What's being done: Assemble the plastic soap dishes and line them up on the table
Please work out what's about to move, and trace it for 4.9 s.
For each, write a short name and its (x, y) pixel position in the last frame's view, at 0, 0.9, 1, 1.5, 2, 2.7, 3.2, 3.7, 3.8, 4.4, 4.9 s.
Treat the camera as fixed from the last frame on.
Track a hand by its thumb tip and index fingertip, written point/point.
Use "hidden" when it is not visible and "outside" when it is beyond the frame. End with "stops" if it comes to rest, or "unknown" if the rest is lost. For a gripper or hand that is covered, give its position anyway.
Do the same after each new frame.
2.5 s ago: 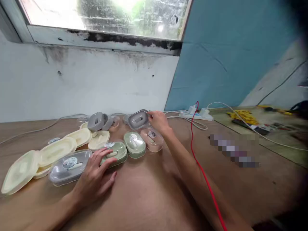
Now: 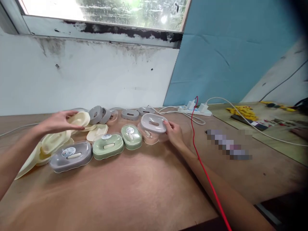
grey slotted soap tray: (154, 123) (140, 140) (137, 146) (130, 163) (130, 168) (127, 162) (127, 162) (126, 163) stops
cream soap dish base: (79, 119) (124, 171) (127, 169) (130, 177) (130, 171) (127, 163) stops
cream soap dish base: (55, 141) (55, 141) (55, 141) (55, 141) (55, 141) (55, 141) (55, 141) (55, 141) (55, 141) (77, 122) (94, 129)
left hand: (85, 124)/(80, 112) (115, 181)/(121, 161) (119, 179)/(116, 163) (122, 187)/(121, 151) (121, 187)/(124, 164) (119, 174)/(120, 166) (119, 174)/(122, 172) (91, 134)/(89, 133) (84, 131)/(76, 132) (86, 129)/(78, 130) (102, 129)/(94, 131)
right hand: (165, 120)/(164, 128) (151, 135)/(160, 143) (148, 138)/(158, 147) (141, 151)/(150, 159) (144, 158)/(152, 162) (137, 175)/(134, 155) (137, 178)/(131, 153) (137, 177)/(138, 157) (137, 177)/(138, 157) (137, 179)/(131, 152) (136, 178)/(130, 152)

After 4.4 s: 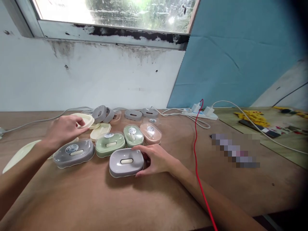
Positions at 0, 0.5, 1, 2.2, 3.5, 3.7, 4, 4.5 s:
clear lid with sticker: hidden hidden hidden (129, 150) (125, 163) stops
cream soap dish base: (82, 121) (98, 128) (85, 130) stops
left hand: (90, 127)/(83, 128) (104, 128)/(97, 129) (122, 117)/(121, 113) (111, 143)/(115, 141) (117, 181)/(117, 149) (115, 181)/(116, 150) (114, 184)/(117, 149) (65, 127)/(60, 128)
right hand: (136, 179)/(132, 152) (135, 178)/(131, 152) (136, 178)/(130, 149) (136, 154)/(138, 144) (131, 181)/(126, 150) (131, 183)/(124, 154) (130, 185)/(122, 154) (132, 180)/(124, 152)

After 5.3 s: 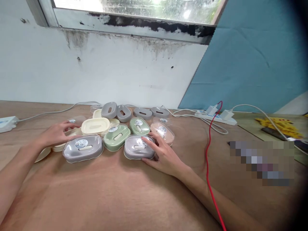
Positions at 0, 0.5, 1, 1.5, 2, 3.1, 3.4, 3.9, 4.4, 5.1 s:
cream soap dish base: (66, 139) (70, 119) (118, 159) (125, 173) (125, 173) (125, 173) (125, 172) (133, 170) (133, 174) (133, 177)
grey slotted soap tray: (109, 110) (109, 110) (109, 110) (109, 110) (109, 110) (114, 103) (130, 132) (134, 169) (134, 173) (133, 176)
clear lid with sticker: (73, 121) (73, 121) (73, 121) (73, 121) hidden (106, 126) stops
left hand: (81, 135)/(80, 128) (79, 122)/(75, 112) (119, 172)/(125, 151) (104, 135)/(105, 128) unknown
right hand: (144, 158)/(141, 139) (145, 156)/(141, 141) (146, 155)/(142, 142) (147, 154)/(142, 141) (143, 165)/(140, 158) (142, 174)/(141, 159) (135, 199)/(135, 178) (147, 189)/(144, 156) (143, 196)/(136, 162) (143, 199)/(134, 163)

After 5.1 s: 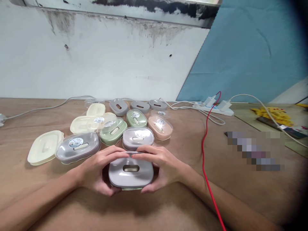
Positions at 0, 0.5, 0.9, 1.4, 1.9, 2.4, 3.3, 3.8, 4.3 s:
cream soap dish base: (131, 171) (131, 171) (131, 171) (131, 169) (130, 165) hidden hidden hidden hidden
grey slotted soap tray: (131, 171) (131, 171) (131, 173) (131, 170) (131, 167) (131, 169) (133, 170) (133, 168) (180, 116)
clear lid with sticker: (101, 121) (101, 121) (101, 121) (102, 121) (124, 139) (131, 163) (133, 166) (133, 164) (180, 114)
left hand: (116, 186)/(131, 156) (119, 187)/(132, 156) (119, 187)/(128, 154) (102, 132)/(99, 119) (117, 155)/(116, 134) (125, 187)/(130, 150) (123, 185)/(129, 151) (121, 186)/(119, 140) (123, 176)/(122, 141)
right hand: (142, 192)/(132, 157) (142, 194)/(131, 156) (141, 195)/(128, 157) (139, 184)/(132, 157) (141, 184)/(143, 144) (142, 187)/(135, 152) (138, 193)/(132, 154) (141, 190)/(132, 154) (175, 124)/(182, 109)

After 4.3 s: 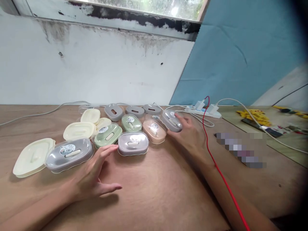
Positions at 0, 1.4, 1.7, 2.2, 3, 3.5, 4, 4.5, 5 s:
grey slotted soap tray: (171, 121) (175, 138) stops
clear lid with sticker: (171, 119) (175, 137) stops
grey slotted soap tray: (152, 109) (152, 109) (152, 109) (150, 109) (153, 94) (122, 135) (125, 137) (135, 168) (131, 170)
clear lid with sticker: (155, 117) (155, 117) (152, 116) (148, 115) (150, 99) (122, 167) (149, 127) (141, 126) (141, 122)
left hand: (118, 183)/(117, 147) (118, 175)/(121, 149) (118, 176)/(120, 148) (118, 178)/(120, 148) (117, 175)/(121, 151) (119, 178)/(117, 163) (113, 158)/(114, 140) (115, 173)/(124, 169) (118, 198)/(121, 171)

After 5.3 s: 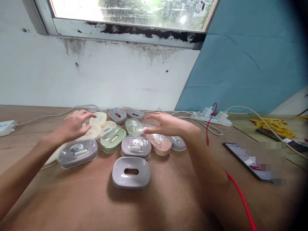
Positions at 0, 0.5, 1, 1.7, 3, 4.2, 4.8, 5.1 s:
cream soap dish base: (90, 132) (94, 121) (131, 171) (127, 169) (136, 190) (123, 175) (126, 175) (127, 175)
grey slotted soap tray: (131, 173) (131, 173) (131, 173) hidden (130, 175) (122, 176) (126, 176) (127, 176)
left hand: (92, 124)/(95, 120) (93, 111)/(92, 113) (123, 156)/(130, 159) (121, 184)/(124, 151) (126, 202)/(129, 157) (123, 191)/(129, 156) (122, 192)/(129, 158) (122, 190)/(129, 160)
right hand: (143, 132)/(145, 120) (141, 133)/(137, 122) (141, 140)/(136, 126) (141, 192)/(125, 143) (138, 194)/(132, 163) (131, 199)/(119, 153) (147, 143)/(145, 120) (148, 143)/(144, 123)

